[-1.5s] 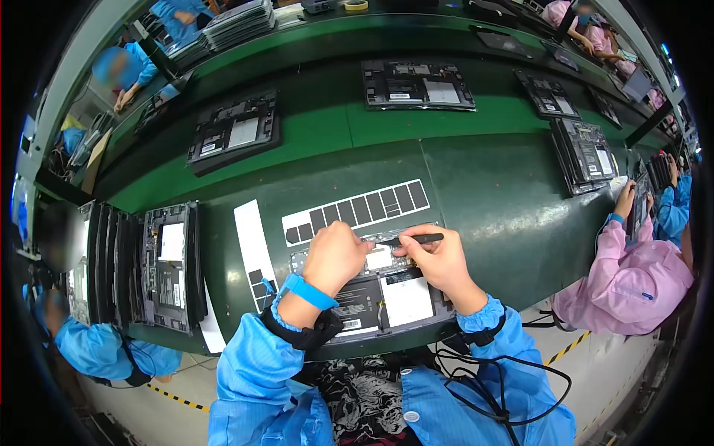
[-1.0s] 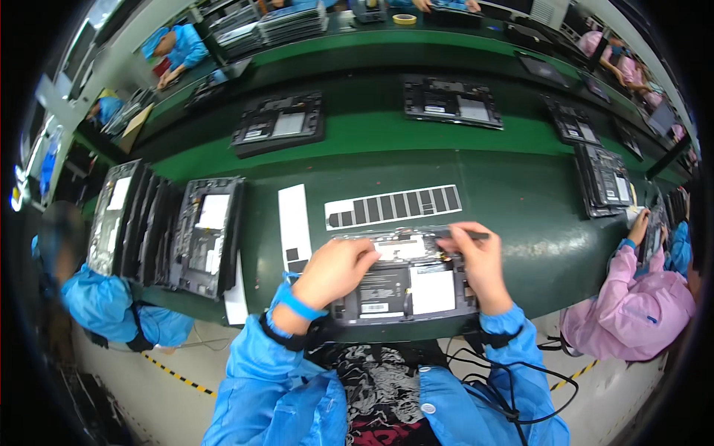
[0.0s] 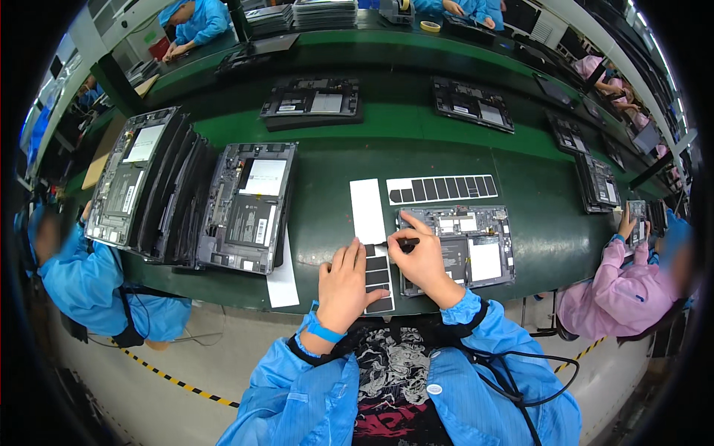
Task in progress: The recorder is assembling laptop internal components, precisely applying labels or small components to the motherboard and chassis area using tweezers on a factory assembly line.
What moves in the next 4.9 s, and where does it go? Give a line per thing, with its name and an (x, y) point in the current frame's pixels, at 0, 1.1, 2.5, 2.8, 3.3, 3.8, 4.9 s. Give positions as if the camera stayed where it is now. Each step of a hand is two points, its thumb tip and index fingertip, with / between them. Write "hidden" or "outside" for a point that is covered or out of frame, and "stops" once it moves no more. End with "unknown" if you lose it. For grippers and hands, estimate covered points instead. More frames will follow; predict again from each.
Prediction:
black tweezers: (399, 242) (399, 243) (466, 222) (466, 222) (478, 212) (603, 292) (394, 239)
small black adhesive patch: (369, 250) (371, 249) (436, 219) (437, 220) hidden hidden hidden
left hand: (382, 293)/(362, 248) (384, 292)/(364, 247) (433, 283)/(438, 261) (438, 282)/(441, 254) (450, 282)/(442, 239) (369, 272)/(360, 246) (380, 273)/(361, 241)
right hand: (393, 242)/(394, 238) (390, 243)/(390, 237) (459, 220)/(455, 216) (459, 220)/(454, 217) (482, 208)/(471, 205) (596, 274)/(589, 276) (379, 240)/(381, 237)

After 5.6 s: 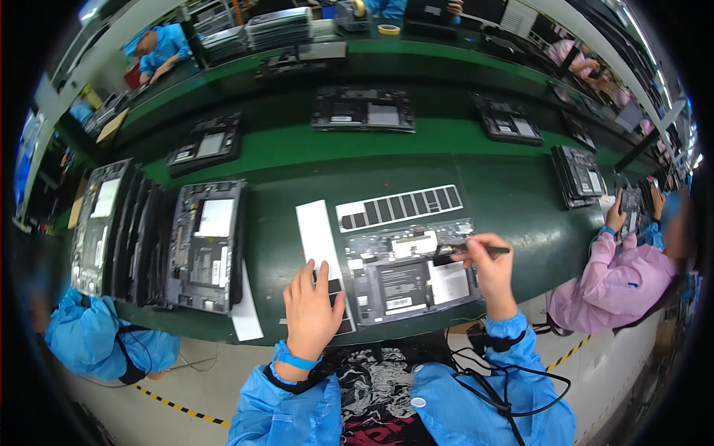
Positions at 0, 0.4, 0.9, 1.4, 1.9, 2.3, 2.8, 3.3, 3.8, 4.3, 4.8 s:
black tweezers: (480, 252) (478, 227) (479, 229) (474, 231) (510, 240) (498, 261) (554, 258) (500, 192) (400, 119) (493, 263) (474, 253)
open laptop chassis: (413, 271) (413, 271) (413, 271) (413, 271) (413, 271) (437, 258) (505, 223) (437, 179) (336, 115) (305, 123) (305, 123)
open laptop chassis: (364, 109) (364, 109) (364, 109) (364, 109) (364, 109) (364, 109) (325, 115) (301, 86) (308, 195) (420, 271) (423, 277)
black adhesive strip: (442, 260) (452, 236) (455, 238) (452, 239) hidden hidden hidden hidden hidden hidden hidden
left hand: (345, 294)/(330, 267) (457, 292)/(457, 265) (455, 300)/(459, 277) (464, 299)/(459, 259) (397, 294)/(386, 258) (395, 309)/(387, 276) (290, 119)/(282, 131) (259, 95)/(261, 96) (249, 262)/(249, 248) (382, 313)/(369, 304) (360, 243)/(354, 220)
right hand: (467, 243)/(462, 241) (470, 225)/(465, 224) (465, 230)/(461, 229) (464, 230)/(460, 229) (507, 235)/(498, 230) (491, 261)/(496, 243) (551, 254)/(554, 243) (490, 187)/(493, 176) (383, 124)/(395, 113) (480, 273)/(491, 248) (483, 249)/(468, 248)

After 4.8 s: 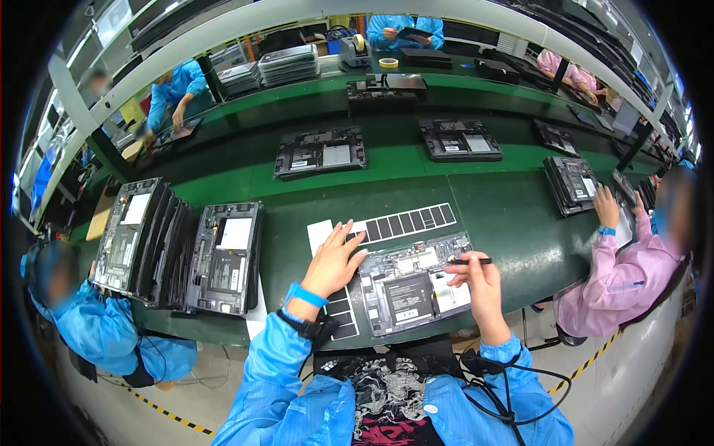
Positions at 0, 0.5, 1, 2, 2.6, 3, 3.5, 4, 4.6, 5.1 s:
black tweezers: (469, 262) (436, 212) (399, 218) (457, 229) (459, 242) (456, 243) (453, 242) (452, 243) (468, 233) (391, 295)
black adhesive strip: hidden hidden hidden (416, 245) (429, 253) (426, 252) (427, 249) (428, 248) hidden hidden
left hand: (365, 258)/(360, 239) (383, 256)/(373, 236) (387, 259)/(375, 237) (388, 253)/(378, 244) (418, 260)/(412, 263) (419, 253)/(411, 261) (418, 251)/(407, 259) (422, 254)/(407, 262) (410, 259)/(392, 268) (345, 333)/(331, 307)
right hand: (476, 257)/(463, 258) (429, 209)/(423, 215) (391, 216)/(392, 217) (446, 223)/(443, 223) (453, 240)/(448, 241) (449, 241)/(445, 242) (445, 242)/(443, 243) (445, 243)/(443, 244) (463, 227)/(458, 228) (389, 296)/(387, 291)

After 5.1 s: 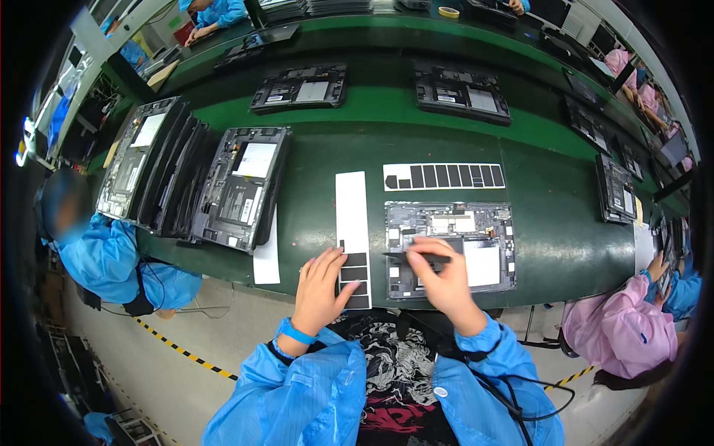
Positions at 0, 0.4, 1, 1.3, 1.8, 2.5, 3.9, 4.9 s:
black tweezers: (413, 255) (377, 239) (467, 216) (468, 227) (468, 226) (466, 225) (392, 249) (415, 258)
small black adhesive patch: hidden (356, 246) (427, 218) (427, 231) (429, 225) (428, 226) hidden hidden
black adhesive strip: hidden hidden hidden (354, 251) (354, 251) (354, 251) (354, 251) (377, 269)
left hand: (354, 286)/(345, 255) (361, 273)/(347, 226) (379, 261)/(369, 218) (418, 283)/(425, 254) (418, 284)/(423, 257) (421, 282)/(425, 253) (364, 278)/(359, 249) (363, 276)/(362, 243)
right hand: (410, 256)/(409, 250) (366, 242)/(368, 238) (460, 214)/(456, 207) (462, 224)/(456, 221) (462, 223)/(457, 220) (459, 221)/(454, 219) (385, 246)/(389, 244) (406, 257)/(402, 249)

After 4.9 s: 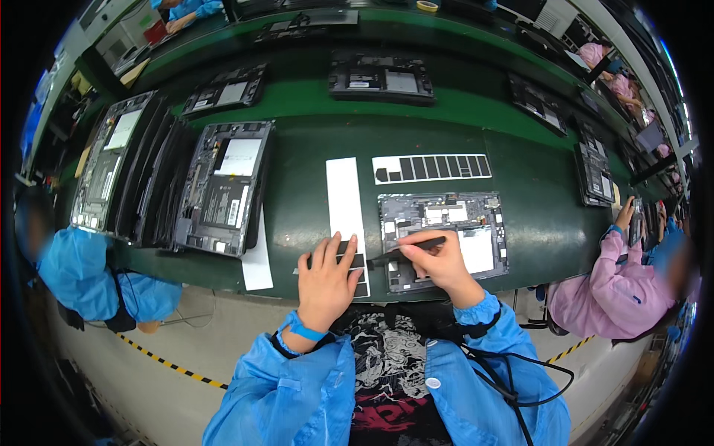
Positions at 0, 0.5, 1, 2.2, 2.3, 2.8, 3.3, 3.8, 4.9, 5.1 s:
black tweezers: (411, 249) (505, 206) (500, 210) (516, 213) (512, 215) (505, 242) hidden hidden (499, 252) (519, 238)
open laptop chassis: (443, 239) (443, 239) (443, 239) (443, 239) (443, 239) (451, 230) (475, 142) (447, 121) (349, 73) (349, 73)
open laptop chassis: (382, 77) (382, 77) (382, 77) (382, 77) (382, 77) (382, 77) (334, 76) (333, 66) (436, 243) (434, 244)
black adhesive strip: (376, 263) (481, 209) (479, 213) hidden hidden hidden hidden hidden hidden hidden
left hand: (357, 271)/(354, 238) (468, 268)/(476, 234) (474, 275)/(477, 257) (482, 262)/(481, 225) (481, 263)/(481, 224) (404, 270)/(398, 244) (309, 89)/(276, 92) (292, 67)/(290, 74) (396, 283)/(369, 266) (392, 226)/(368, 228)
right hand: (403, 249)/(397, 241) (501, 201)/(496, 200) (498, 205)/(490, 205) (518, 208)/(509, 204) (518, 211)/(507, 207) (498, 241)/(502, 225) (519, 174)/(520, 167) (487, 140)/(494, 132) (490, 255)/(500, 239) (515, 231)/(511, 227)

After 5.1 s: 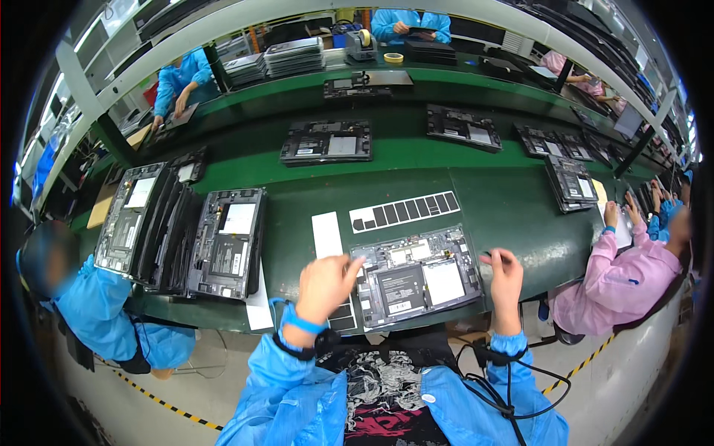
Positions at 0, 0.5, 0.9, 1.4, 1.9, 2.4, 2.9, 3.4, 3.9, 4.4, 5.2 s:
black tweezers: (495, 258) (404, 206) (391, 210) (391, 211) (437, 209) (445, 234) (441, 235) (438, 238) (439, 238) (466, 247) (358, 287)
black adhesive strip: (379, 216) (379, 216) (379, 216) (375, 216) (405, 218) (416, 244) (412, 243) (412, 242) (413, 240) hidden hidden
left hand: (368, 267)/(350, 272) (382, 244)/(371, 223) (384, 247)/(372, 225) (384, 250)/(371, 225) (379, 244)/(368, 228) (406, 251)/(395, 250) (403, 247)/(396, 254) (405, 244)/(396, 252) (408, 242)/(397, 255) (357, 283)/(348, 283) (343, 321)/(327, 290)
right hand: (490, 252)/(486, 249) (397, 200)/(394, 206) (385, 209)/(389, 209) (386, 209)/(386, 208) (428, 205)/(424, 206) (440, 230)/(435, 231) (436, 234)/(431, 233) (434, 236)/(430, 235) (435, 236)/(430, 235) (460, 242)/(453, 243) (352, 289)/(353, 283)

